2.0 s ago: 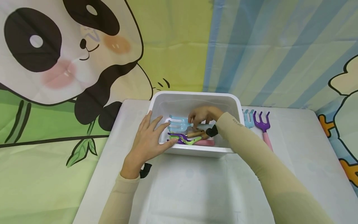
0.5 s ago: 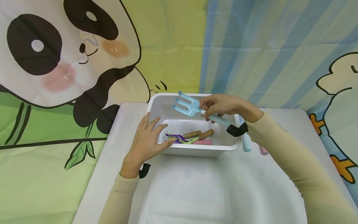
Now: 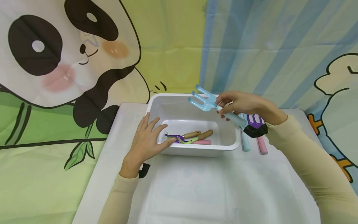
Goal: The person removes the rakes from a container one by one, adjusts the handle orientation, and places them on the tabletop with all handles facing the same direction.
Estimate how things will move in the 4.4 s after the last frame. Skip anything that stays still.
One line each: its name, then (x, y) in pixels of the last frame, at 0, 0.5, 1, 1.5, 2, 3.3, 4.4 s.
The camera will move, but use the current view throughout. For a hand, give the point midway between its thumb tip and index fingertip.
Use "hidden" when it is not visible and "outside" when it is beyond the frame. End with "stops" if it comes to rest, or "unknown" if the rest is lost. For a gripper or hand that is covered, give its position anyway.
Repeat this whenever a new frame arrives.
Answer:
light blue toy rake: (219, 109) (242, 111) (264, 117) (274, 124) (278, 127) (275, 132) (271, 132)
right hand: (218, 109) (241, 111) (264, 117) (273, 124) (276, 127) (273, 133) (276, 132)

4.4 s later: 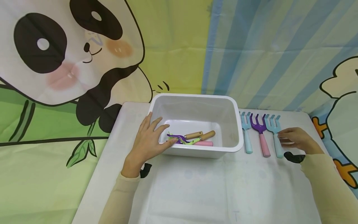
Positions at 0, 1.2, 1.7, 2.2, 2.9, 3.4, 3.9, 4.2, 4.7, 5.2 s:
right hand: (279, 134) (271, 112) (263, 109) (244, 106) (202, 108) (184, 114) (189, 124) (194, 130) (196, 136) (199, 139)

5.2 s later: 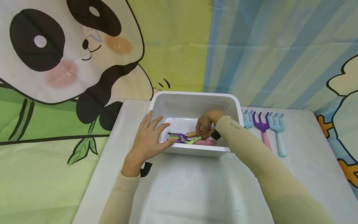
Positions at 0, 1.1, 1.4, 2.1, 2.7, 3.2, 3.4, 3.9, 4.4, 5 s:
green rake with wooden handle: (201, 138) (203, 135) (201, 133) (197, 129) (195, 126) (195, 123) (196, 120) (198, 114) (207, 108) (234, 114)
right hand: (201, 138) (204, 137) (201, 135) (195, 131) (192, 127) (191, 123) (192, 120) (195, 113) (205, 108) (230, 113)

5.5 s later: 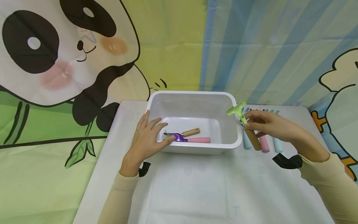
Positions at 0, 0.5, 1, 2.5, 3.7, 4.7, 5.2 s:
green rake with wooden handle: (246, 126) (253, 143) (255, 159) (252, 168) (250, 169) stops
right hand: (244, 125) (252, 142) (254, 157) (251, 168) (256, 156) (226, 111) (197, 104)

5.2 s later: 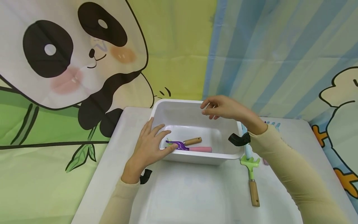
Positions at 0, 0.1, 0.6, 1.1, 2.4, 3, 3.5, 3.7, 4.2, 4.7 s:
purple rake with pink handle: (189, 149) (189, 149) (189, 149) (189, 149) (189, 149) (189, 148) (192, 144) (191, 141) (190, 135) (193, 130)
right hand: (201, 112) (196, 111) (182, 119) (183, 132) (187, 155) (190, 154) (192, 145) (191, 143) (190, 138) (192, 133)

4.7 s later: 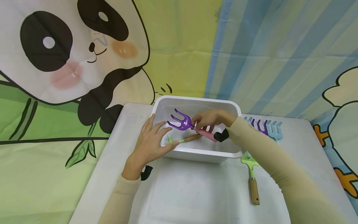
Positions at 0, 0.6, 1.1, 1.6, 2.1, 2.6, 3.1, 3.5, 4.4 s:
purple rake with pink handle: (195, 128) (200, 124) (209, 120) (220, 123) (238, 129) (257, 140) (269, 157) (274, 171) (279, 189)
right hand: (194, 131) (199, 126) (208, 123) (219, 125) (236, 132) (257, 143) (268, 159) (272, 173) (277, 191)

